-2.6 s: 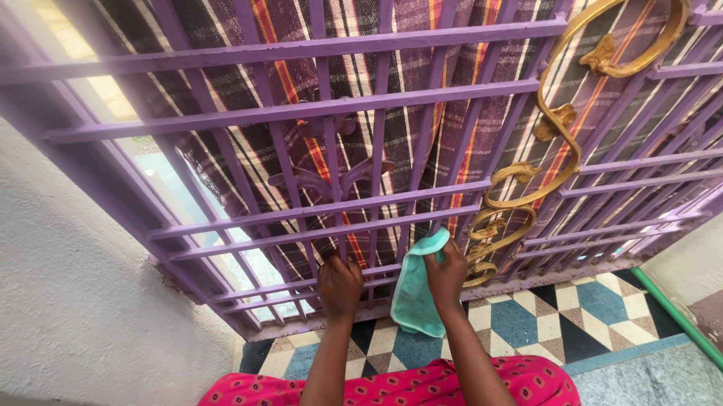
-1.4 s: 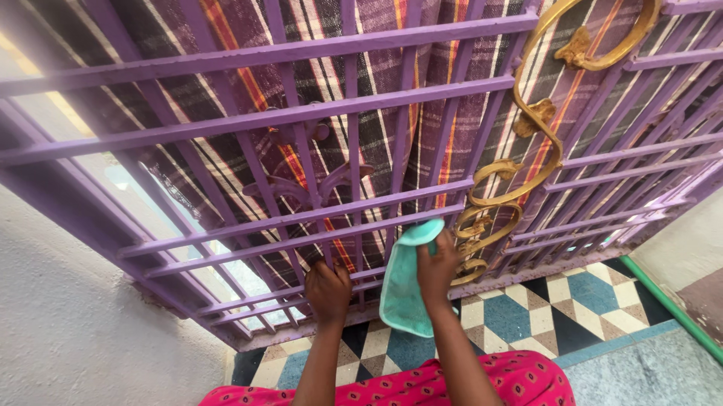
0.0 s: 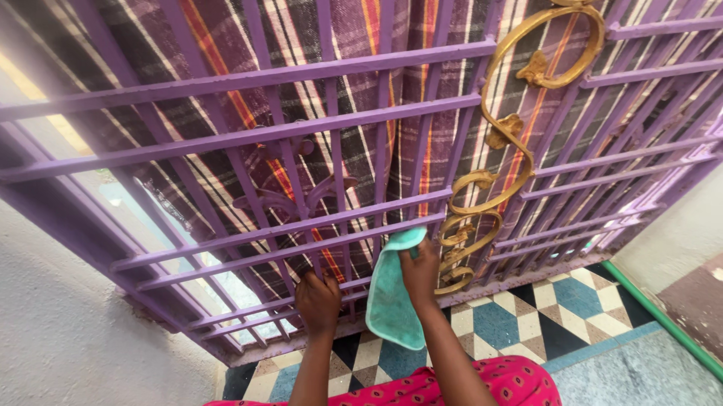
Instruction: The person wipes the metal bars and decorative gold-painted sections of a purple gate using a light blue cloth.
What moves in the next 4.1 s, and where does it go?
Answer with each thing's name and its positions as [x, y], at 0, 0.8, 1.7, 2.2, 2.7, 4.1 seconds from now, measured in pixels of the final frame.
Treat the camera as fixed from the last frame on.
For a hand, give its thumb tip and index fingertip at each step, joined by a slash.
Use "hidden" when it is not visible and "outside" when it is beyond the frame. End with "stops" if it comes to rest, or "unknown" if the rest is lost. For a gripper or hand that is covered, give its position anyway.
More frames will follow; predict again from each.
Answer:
light blue cloth: [392, 293] [394, 290] [409, 270] [413, 260] [418, 258] [422, 258]
right hand: [401, 247]/[406, 239] [407, 248]/[411, 245] [430, 228]/[445, 218] [434, 232]/[442, 210] [417, 246]/[434, 224] [403, 255]/[418, 237]

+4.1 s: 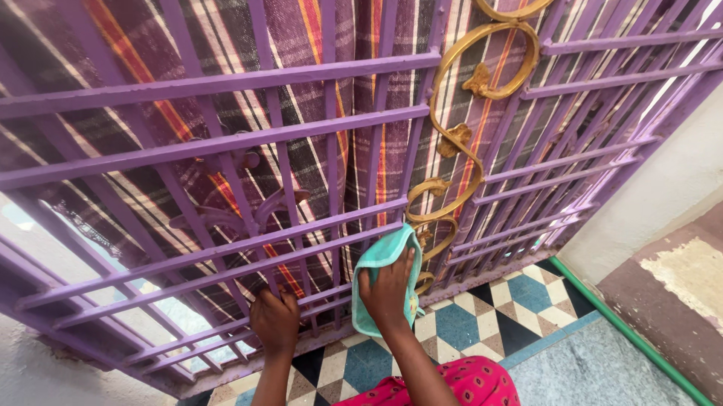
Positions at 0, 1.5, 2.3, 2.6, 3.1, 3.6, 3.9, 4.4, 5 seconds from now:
light blue cloth: [382, 271] [383, 302] [370, 316] [375, 312] [371, 311] [350, 323] [339, 337] [307, 350] [279, 367]
left hand: [281, 292]/[275, 293] [282, 295]/[277, 296] [281, 295]/[276, 296] [283, 297]/[277, 297] [287, 297]/[280, 301] [293, 317]/[277, 293] [278, 342]/[282, 322] [225, 358]/[225, 343] [194, 371]/[166, 368]
right hand: [364, 269]/[378, 249] [376, 306]/[384, 283] [366, 319]/[368, 288] [376, 319]/[373, 288] [367, 318]/[375, 287] [322, 338]/[319, 303] [308, 341]/[302, 312] [271, 348]/[259, 325] [229, 365]/[224, 346]

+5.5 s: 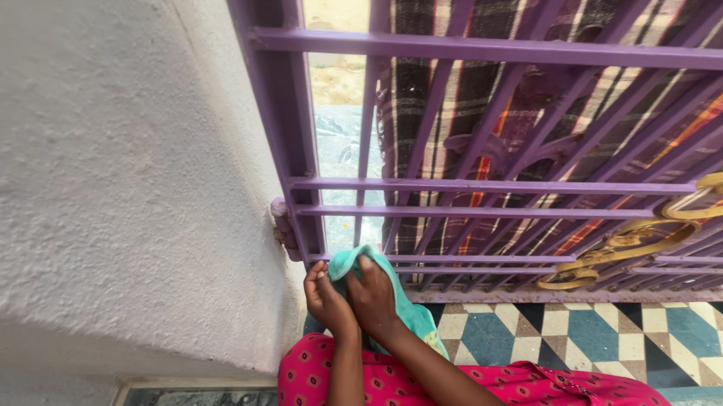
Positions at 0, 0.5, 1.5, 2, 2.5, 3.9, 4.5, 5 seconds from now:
light blue cloth: [395, 299] [391, 294] [387, 296] [407, 303] [444, 321] [495, 324] [492, 301] [422, 308]
left hand: [320, 275]/[322, 265] [325, 265]/[325, 258] [352, 251]/[331, 238] [314, 253]/[292, 243] [345, 252]/[322, 240] [367, 284]/[359, 275] [406, 281]/[409, 271] [354, 282]/[358, 276]
right hand: [351, 283]/[347, 266] [348, 286]/[342, 273] [399, 283]/[385, 266] [435, 281]/[419, 267] [471, 288]/[456, 275] [524, 287]/[521, 275] [445, 279]/[443, 271] [363, 304]/[358, 289]

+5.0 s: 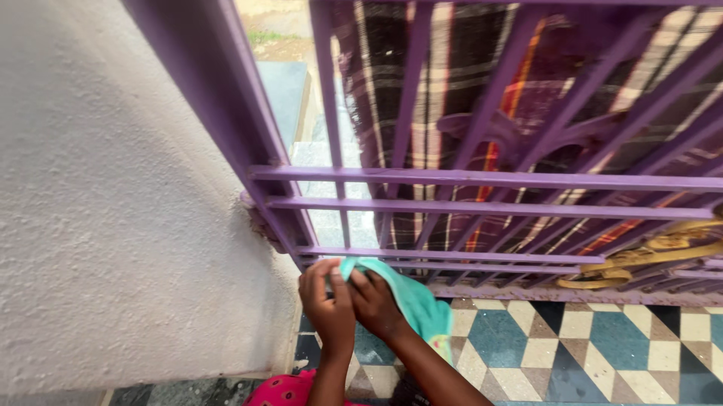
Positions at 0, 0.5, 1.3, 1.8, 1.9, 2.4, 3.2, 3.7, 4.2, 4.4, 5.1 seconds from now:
light blue cloth: [409, 302] [381, 292] [344, 308] [315, 230] [308, 244] [308, 228] [299, 269] [325, 281] [456, 307] [500, 318] [470, 319]
left hand: [334, 271]/[338, 266] [295, 270]/[297, 264] [290, 270]/[293, 264] [326, 271]/[314, 267] [326, 268]/[319, 261] [338, 267]/[312, 251] [345, 280]/[333, 264] [368, 293]/[364, 282] [384, 297]/[383, 302] [372, 289]/[374, 291] [400, 265]/[395, 258]
right hand: [346, 295]/[341, 278] [328, 286]/[316, 267] [325, 286]/[319, 285] [306, 247]/[315, 219] [310, 246]/[314, 221] [308, 248]/[307, 218] [309, 275]/[296, 263] [347, 283]/[340, 275] [506, 305]/[510, 289] [547, 298]/[562, 285] [457, 320]/[446, 298]

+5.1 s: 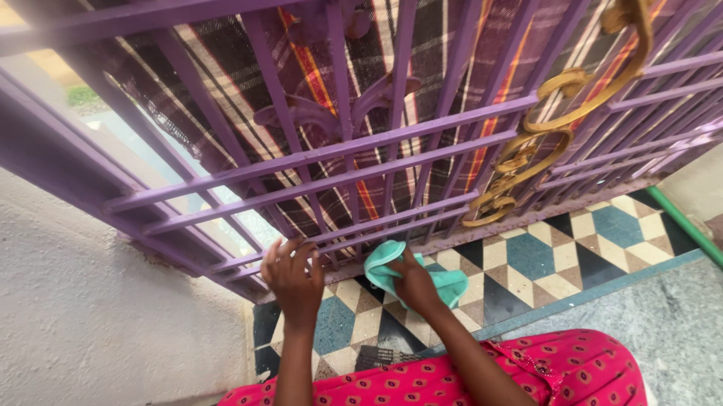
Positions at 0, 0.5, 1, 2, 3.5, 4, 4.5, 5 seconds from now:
light blue cloth: [409, 276] [448, 288] [482, 271] outside outside outside outside outside
left hand: [317, 251]/[310, 246] [330, 248]/[307, 240] [302, 255]/[274, 260] [318, 248]/[310, 217] outside outside outside outside
right hand: [398, 282]/[382, 265] [433, 266]/[420, 256] [513, 245]/[523, 224] outside outside outside outside outside

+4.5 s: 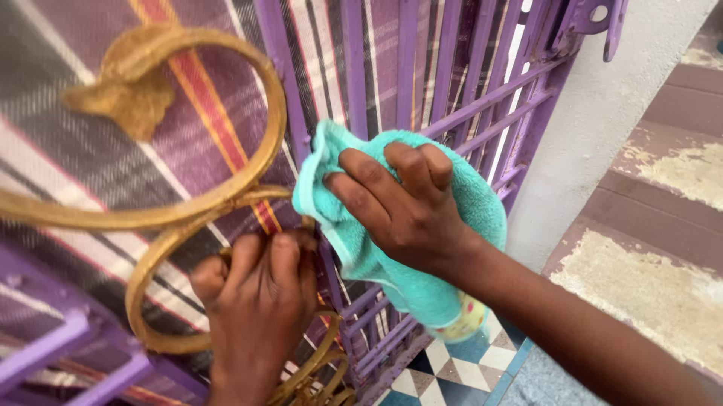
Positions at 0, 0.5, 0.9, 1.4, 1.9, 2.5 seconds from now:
light blue cloth: [401, 231] [422, 204] [445, 218] [437, 213] [421, 189] [451, 173]
left hand: [302, 240]/[303, 244] [314, 207]/[313, 201] [310, 219]/[305, 219] [309, 233]/[305, 228] [340, 231]/[304, 208] [376, 220]/[372, 206]
right hand: [338, 188]/[338, 173] [380, 144]/[363, 131] [393, 170]/[379, 151] [396, 166]/[382, 149] [416, 140]/[395, 125] [466, 114]/[448, 101]

